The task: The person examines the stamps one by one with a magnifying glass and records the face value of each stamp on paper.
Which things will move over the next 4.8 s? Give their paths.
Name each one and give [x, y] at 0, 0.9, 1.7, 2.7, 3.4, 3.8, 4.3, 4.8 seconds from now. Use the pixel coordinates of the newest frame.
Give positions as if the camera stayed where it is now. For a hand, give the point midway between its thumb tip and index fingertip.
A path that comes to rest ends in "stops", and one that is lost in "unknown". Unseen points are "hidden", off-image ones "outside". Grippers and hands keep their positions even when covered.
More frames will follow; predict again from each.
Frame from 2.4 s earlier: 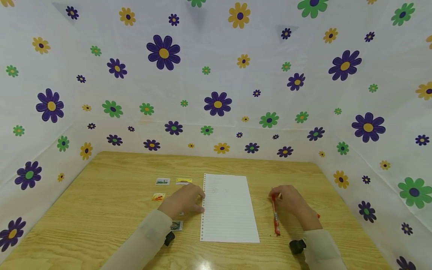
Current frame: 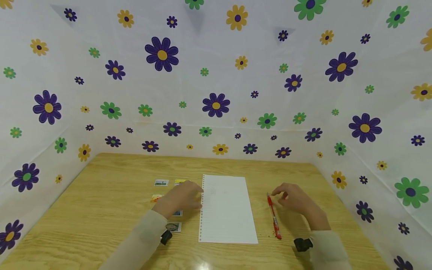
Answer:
red magnifying glass: [307, 211] [307, 211] [299, 205] [301, 205] [300, 205] [292, 200] [267, 196] [244, 193]
left hand: [204, 197] [165, 192] [158, 195] stops
right hand: [274, 197] [287, 197] [296, 201] [300, 205] [298, 203] [289, 199] [264, 193] [243, 191]

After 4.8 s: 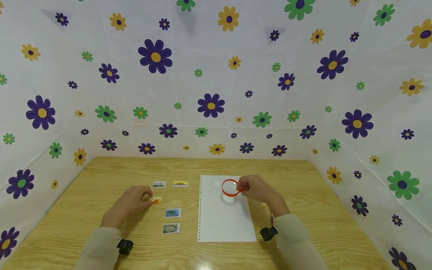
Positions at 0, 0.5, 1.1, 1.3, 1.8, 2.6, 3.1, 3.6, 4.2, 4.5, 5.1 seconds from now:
red magnifying glass: [239, 191] [222, 190] [200, 191] [193, 193] [182, 194] [171, 199] stops
right hand: [240, 190] [224, 190] [203, 190] [196, 191] [184, 194] [174, 199] stops

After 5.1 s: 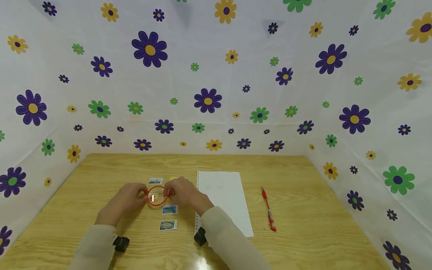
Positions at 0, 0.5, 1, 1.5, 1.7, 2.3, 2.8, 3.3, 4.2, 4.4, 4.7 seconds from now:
red magnifying glass: [167, 195] [174, 193] [186, 188] [202, 184] [207, 183] [224, 179] [241, 178] [257, 178] [278, 183] [282, 184] [287, 186]
right hand: [170, 195] [178, 191] [190, 187] [205, 183] [210, 182] [226, 179] [243, 177] [259, 177] [279, 182] [283, 183] [288, 185]

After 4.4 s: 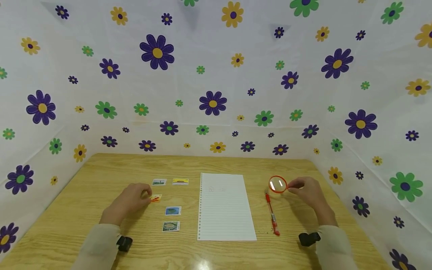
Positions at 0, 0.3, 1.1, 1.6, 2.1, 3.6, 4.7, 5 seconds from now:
red magnifying glass: [286, 187] [291, 190] [295, 193] [296, 196] [296, 197] [304, 202] stops
left hand: [154, 197] [154, 198] [155, 197] [154, 197] [154, 197] [154, 197] [200, 195] [205, 200]
right hand: [287, 187] [292, 189] [298, 194] [298, 195] [298, 196] [299, 189] [269, 194] [268, 196]

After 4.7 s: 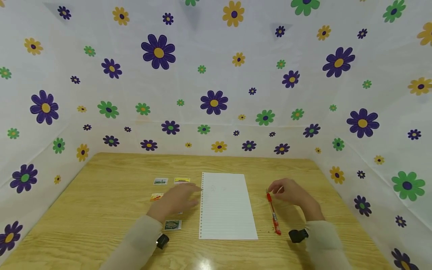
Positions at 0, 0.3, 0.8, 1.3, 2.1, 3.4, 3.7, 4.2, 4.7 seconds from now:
red pen: [273, 211] [273, 213] [273, 214] [270, 212] [268, 190] [255, 173] [253, 176] stops
right hand: [271, 193] [269, 195] [271, 198] [269, 198] [261, 188] [244, 182] [241, 183] [238, 184] [237, 184]

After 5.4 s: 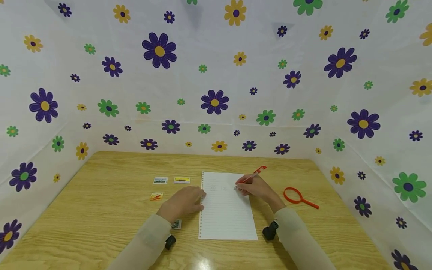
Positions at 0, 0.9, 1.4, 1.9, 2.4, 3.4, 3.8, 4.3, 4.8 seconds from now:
red pen: [250, 178] [251, 178] [253, 177] [253, 177] [253, 177] [252, 177] [254, 178] [264, 190] [271, 202]
right hand: [238, 184] [238, 185] [240, 182] [240, 182] [240, 184] [239, 182] [241, 183] [253, 184] [266, 189]

